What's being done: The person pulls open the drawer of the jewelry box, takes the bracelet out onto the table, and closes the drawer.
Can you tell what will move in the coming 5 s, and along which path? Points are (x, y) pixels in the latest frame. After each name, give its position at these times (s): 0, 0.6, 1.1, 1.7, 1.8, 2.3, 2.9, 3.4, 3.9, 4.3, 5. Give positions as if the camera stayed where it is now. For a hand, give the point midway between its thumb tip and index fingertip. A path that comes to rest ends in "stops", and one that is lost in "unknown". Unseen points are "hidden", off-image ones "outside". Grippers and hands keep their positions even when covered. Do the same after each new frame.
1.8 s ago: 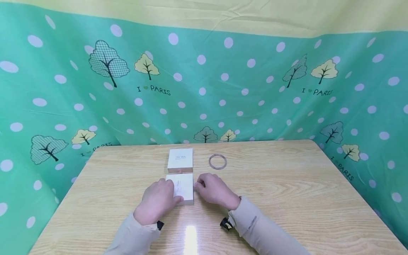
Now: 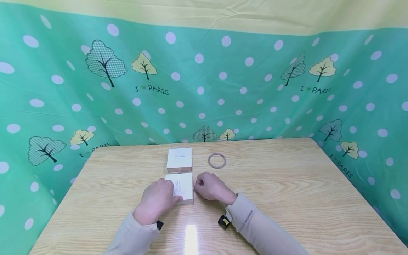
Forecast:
right hand: (193, 190) (196, 190) (198, 190) (200, 189) (200, 189) (202, 189) (204, 189) (206, 188) (207, 188) (208, 188) (211, 188)

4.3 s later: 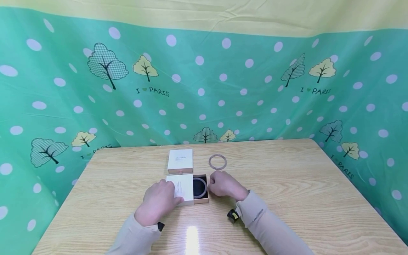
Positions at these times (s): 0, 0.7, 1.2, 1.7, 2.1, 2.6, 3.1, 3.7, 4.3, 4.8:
right hand: (209, 189) (212, 189) (214, 189) (217, 189) (217, 189) (215, 181) (204, 181) (196, 187) (196, 191) (197, 191)

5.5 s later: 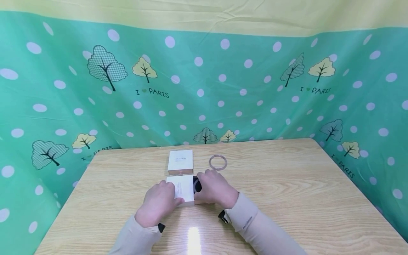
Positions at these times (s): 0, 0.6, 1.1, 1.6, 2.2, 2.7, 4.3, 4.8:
pale purple bangle bracelet: (203, 187) (203, 186) (205, 184) (211, 181) (219, 179) (224, 180) (225, 186) (225, 186)
right hand: (196, 191) (197, 189) (197, 185) (204, 183) (211, 181) (216, 182) (218, 192) (218, 192)

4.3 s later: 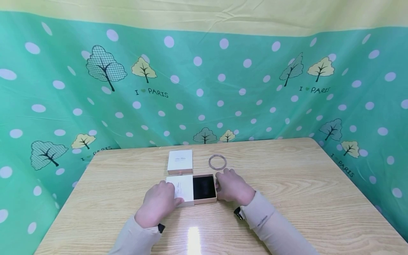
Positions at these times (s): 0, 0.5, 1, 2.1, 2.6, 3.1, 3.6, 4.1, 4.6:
right hand: (218, 192) (218, 192) (218, 190) (216, 185) (215, 185) (212, 187) (211, 188) (209, 189) (207, 190)

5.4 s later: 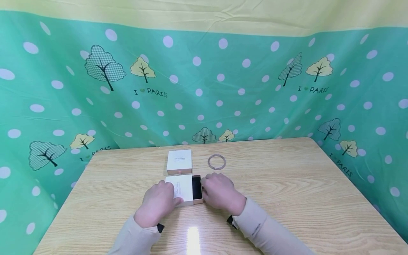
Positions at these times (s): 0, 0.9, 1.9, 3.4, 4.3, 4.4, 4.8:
left hand: (173, 201) (173, 200) (173, 200) (167, 201) (163, 200) stops
right hand: (204, 192) (199, 194) (194, 197) (184, 186) (189, 191) stops

